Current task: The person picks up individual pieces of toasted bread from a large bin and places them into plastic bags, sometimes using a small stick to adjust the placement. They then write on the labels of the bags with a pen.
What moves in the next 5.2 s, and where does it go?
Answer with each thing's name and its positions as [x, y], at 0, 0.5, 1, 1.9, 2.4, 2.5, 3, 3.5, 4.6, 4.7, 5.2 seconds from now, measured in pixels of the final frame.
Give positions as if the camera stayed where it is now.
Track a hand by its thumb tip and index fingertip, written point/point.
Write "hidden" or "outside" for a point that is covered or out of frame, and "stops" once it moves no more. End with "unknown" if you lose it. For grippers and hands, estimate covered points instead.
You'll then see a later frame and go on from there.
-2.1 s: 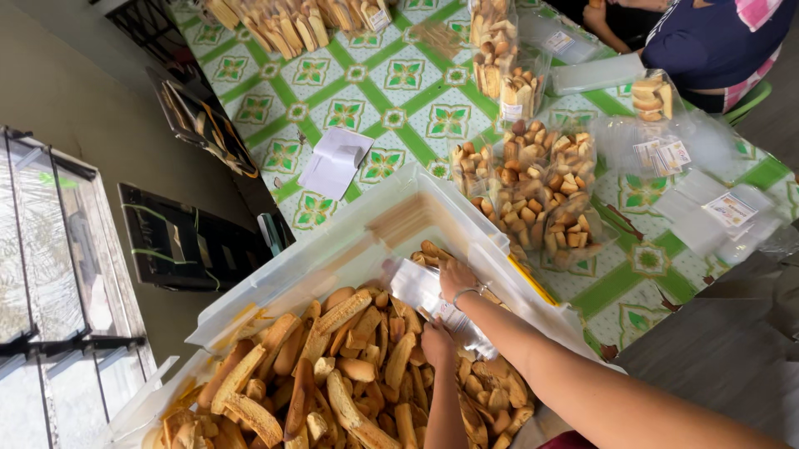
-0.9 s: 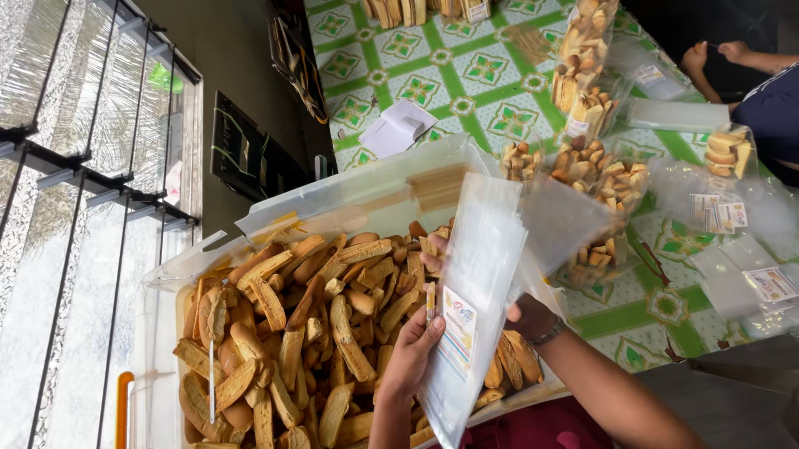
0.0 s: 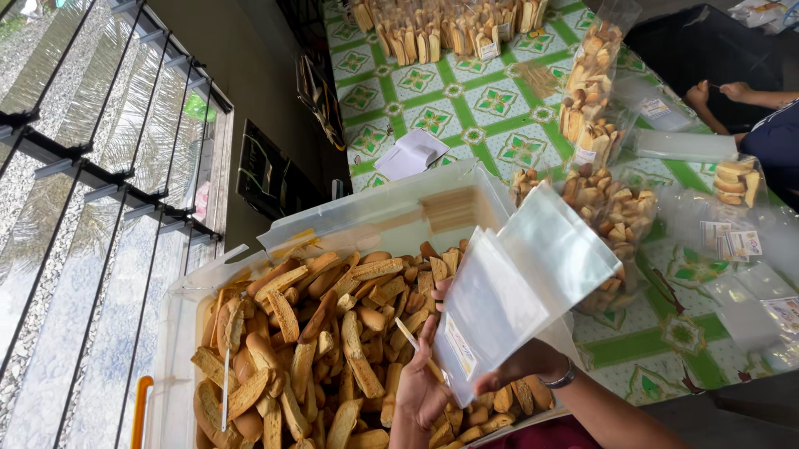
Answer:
stack of clear labeled plastic bags: [493, 306] [492, 308] [456, 303] [480, 293] [477, 305] [475, 307] [486, 317] [480, 306] [489, 306] [489, 307] [509, 286]
yellow patterned pen: [419, 349] [416, 348] [402, 338] [335, 313] [412, 311] [423, 307] [438, 307] [437, 304] [442, 317] [448, 323] [420, 316]
left hand: [419, 341]/[434, 319] [421, 338]/[430, 310] [421, 343]/[429, 325] [365, 289]/[392, 280] [474, 298]/[454, 300] [487, 291]/[464, 297] [499, 294]/[473, 292] [493, 303]/[469, 310] [493, 307]/[471, 313] [493, 309]/[473, 312] [457, 291]/[439, 273]
right hand: [484, 394]/[458, 309] [460, 401]/[439, 353] [471, 389]/[427, 335] [516, 315]/[451, 304] [512, 329]/[484, 334] [507, 330]/[473, 334] [525, 348]/[517, 349] [524, 350]/[493, 342] [537, 350]/[520, 351] [536, 349]/[525, 353] [542, 331]/[509, 309]

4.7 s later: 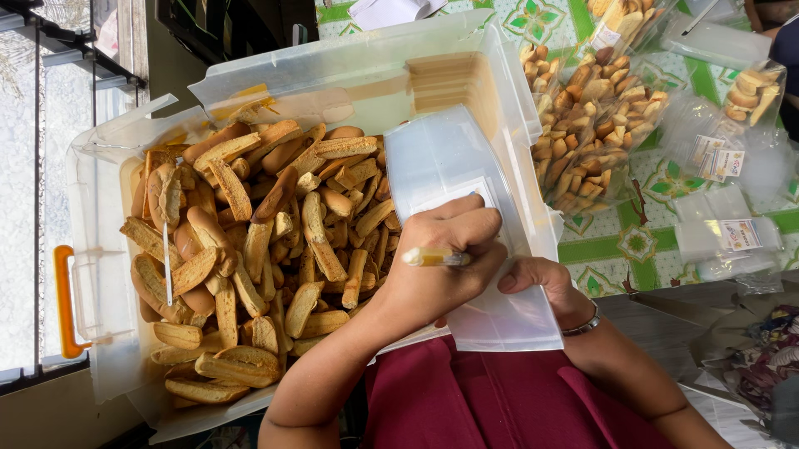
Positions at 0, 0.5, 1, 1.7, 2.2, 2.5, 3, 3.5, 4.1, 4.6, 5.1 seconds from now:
stack of clear labeled plastic bags: [472, 231] [501, 212] [508, 206] [483, 236] [460, 224] [462, 254] [466, 261] [468, 250] [470, 244] [479, 208] [507, 214]
yellow patterned pen: [437, 258] [401, 240] [427, 273] [392, 226] [356, 213] [410, 239] [418, 233] [410, 237] [424, 236] [372, 246] [333, 233]
single clear labeled plastic bag: hidden hidden [447, 221] [422, 235] stops
left hand: [493, 246]/[471, 250] [448, 217]/[428, 192] [447, 221]/[440, 197] [411, 207]/[412, 190] [369, 175]/[335, 137] [484, 227]/[466, 224] [485, 233]/[454, 243] [481, 231]/[448, 241] [484, 236]/[458, 240] [434, 208]/[420, 194] [383, 194]/[375, 185]
right hand: [514, 278]/[501, 281] [528, 264]/[495, 236] [517, 261]/[488, 215] [511, 264]/[447, 238] [483, 269]/[459, 236] [479, 281]/[458, 244] [482, 280]/[461, 245] [491, 275]/[469, 231] [490, 271]/[468, 235] [492, 262]/[476, 213] [520, 240]/[508, 201]

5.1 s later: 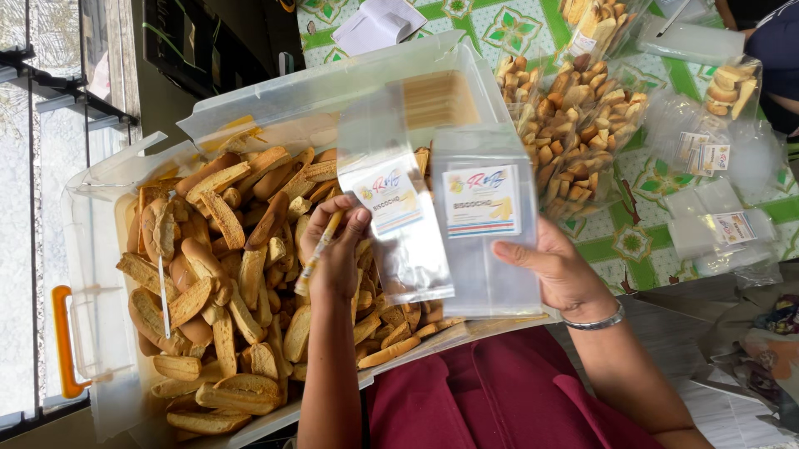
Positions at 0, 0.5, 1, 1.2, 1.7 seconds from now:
stack of clear labeled plastic bags: [486, 222] [487, 230] [445, 263] [446, 263] [448, 255]
yellow patterned pen: [318, 251] [348, 261] [400, 225] [402, 224] [398, 234]
single clear labeled plastic bag: [392, 200] [377, 171] stops
left hand: [365, 210]/[357, 201] [383, 220]/[375, 215] [459, 232]/[432, 239] [459, 233]/[431, 238] [453, 238]/[425, 244]
right hand: [500, 247]/[487, 209] [500, 252]/[485, 218] [458, 278]/[441, 235] [458, 276]/[440, 235] [464, 273]/[445, 238]

